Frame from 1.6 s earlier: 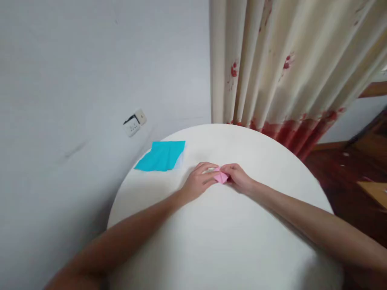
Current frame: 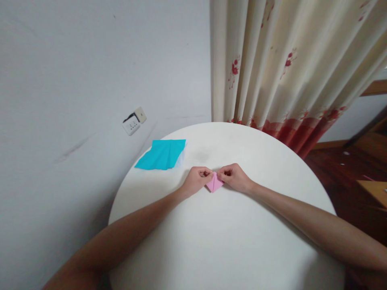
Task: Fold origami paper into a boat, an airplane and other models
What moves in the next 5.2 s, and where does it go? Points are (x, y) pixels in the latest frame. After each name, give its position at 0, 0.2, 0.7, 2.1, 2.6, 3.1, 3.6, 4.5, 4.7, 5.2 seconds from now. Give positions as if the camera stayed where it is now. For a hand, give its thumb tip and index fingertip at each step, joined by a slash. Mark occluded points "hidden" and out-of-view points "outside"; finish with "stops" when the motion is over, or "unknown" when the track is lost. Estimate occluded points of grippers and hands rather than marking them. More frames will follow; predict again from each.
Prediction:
pink origami paper boat: (214, 183) (214, 182) (213, 173) (216, 175) (217, 180) (218, 175) (218, 166) (209, 171) (206, 169) (212, 171)
left hand: (216, 175)/(214, 178) (216, 175)/(214, 177) (209, 166)/(209, 168) (214, 177)/(218, 170) (212, 178)/(217, 181) (210, 175)/(211, 178) (206, 166)/(208, 166) (215, 185)/(210, 168) (213, 177)/(204, 168) (214, 173)/(211, 160)
right hand: (219, 176)/(221, 182) (219, 176)/(220, 183) (224, 170)/(222, 174) (225, 176)/(221, 181) (222, 177)/(219, 180) (225, 176)/(224, 179) (229, 167)/(229, 170) (223, 177)/(219, 177) (223, 176)/(219, 177) (215, 176)/(221, 181)

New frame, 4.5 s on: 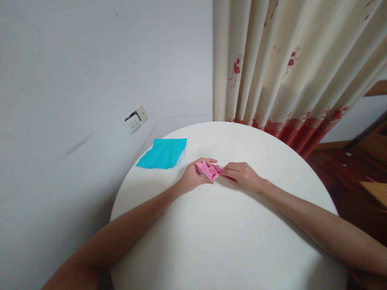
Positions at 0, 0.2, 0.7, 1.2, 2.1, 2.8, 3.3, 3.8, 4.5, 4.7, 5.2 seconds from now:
left hand: (216, 185)/(211, 168) (214, 176)/(205, 167) (215, 173)/(212, 160) (216, 171)/(212, 168) (212, 181)/(213, 167) (209, 169)/(211, 165) (207, 161)/(212, 163) (214, 168)/(213, 166) (218, 174)/(217, 177) (217, 170)/(214, 176) (211, 163)/(208, 168)
right hand: (224, 176)/(219, 177) (224, 175)/(220, 176) (216, 176)/(222, 181) (216, 173)/(220, 183) (217, 173)/(218, 183) (216, 174)/(216, 186) (217, 171)/(217, 184) (217, 172)/(218, 183) (216, 171)/(216, 183) (214, 174)/(216, 184) (228, 156)/(227, 167)

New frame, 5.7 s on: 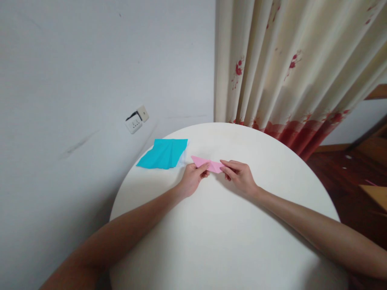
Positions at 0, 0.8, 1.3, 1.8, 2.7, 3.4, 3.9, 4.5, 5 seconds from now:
pink origami paper boat: (209, 165) (210, 169) (211, 164) (211, 168) (210, 170) (260, 138) (265, 140) stops
left hand: (211, 164)/(210, 167) (214, 167)/(217, 168) (197, 153)/(200, 156) (211, 166)/(213, 165) (199, 156)/(200, 157) (197, 156)/(198, 156) (197, 155)/(197, 156) (204, 167)/(206, 161) (180, 163)/(177, 150)
right hand: (221, 167)/(217, 163) (217, 173)/(217, 177) (219, 170)/(222, 179) (215, 175)/(217, 166) (221, 176)/(219, 178) (268, 142)/(262, 143) (273, 145)/(272, 140) (269, 141)/(266, 137) (238, 159)/(234, 157)

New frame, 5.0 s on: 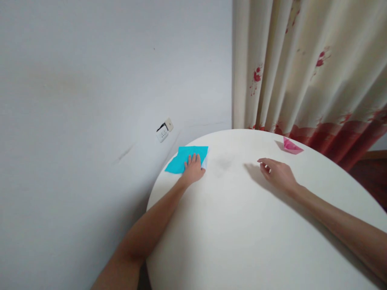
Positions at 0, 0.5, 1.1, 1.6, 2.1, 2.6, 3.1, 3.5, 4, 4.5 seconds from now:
turquoise paper sheet: (187, 159) (200, 165) (248, 199) (246, 197) (241, 196) (237, 189) (239, 188) (255, 216) (257, 214) (257, 203)
left hand: (202, 169)/(199, 156) (212, 181)/(214, 161) (245, 203)/(249, 183) (236, 185)/(238, 176) (239, 197)/(241, 184) (228, 180)/(230, 183) (229, 181)/(229, 180) (249, 204)/(250, 186) (250, 209)/(250, 185) (245, 194)/(246, 176)
right hand: (262, 166)/(257, 163) (255, 169)/(251, 167) (269, 152)/(265, 158) (249, 186)/(244, 174) (251, 196)/(242, 179) (252, 182)/(250, 182) (253, 165)/(259, 173) (249, 178)/(249, 182) (246, 198)/(240, 181) (248, 191)/(246, 175)

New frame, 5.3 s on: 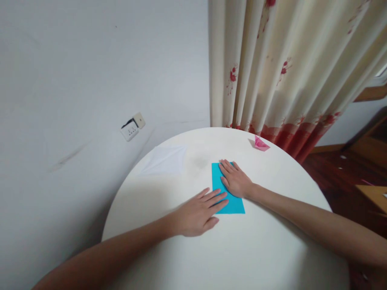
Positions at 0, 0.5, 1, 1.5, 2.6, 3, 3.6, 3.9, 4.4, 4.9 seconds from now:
turquoise paper sheet: (227, 189) (226, 190) (226, 190) (225, 188) (226, 185) (226, 183) stops
left hand: (218, 222)/(229, 204) (217, 225)/(229, 202) (219, 199)/(225, 181) (219, 181)/(218, 165) (217, 176)/(218, 162) (213, 170)/(215, 159) (220, 200)/(228, 185) (217, 199)/(228, 188) (216, 200)/(228, 188) (218, 199)/(227, 185)
right hand: (221, 178)/(218, 165) (218, 177)/(210, 166) (219, 172)/(211, 163) (221, 170)/(215, 159) (222, 169)/(217, 157) (218, 170)/(217, 159) (221, 165)/(219, 157) (221, 167)/(215, 158) (216, 171)/(213, 159) (219, 169)/(215, 157)

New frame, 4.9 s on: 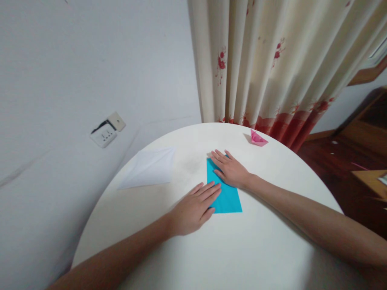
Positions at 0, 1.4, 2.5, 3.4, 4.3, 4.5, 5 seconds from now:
right hand: (214, 172)/(209, 158) (214, 174)/(209, 162) (213, 177)/(206, 166) (214, 173)/(210, 162) unknown

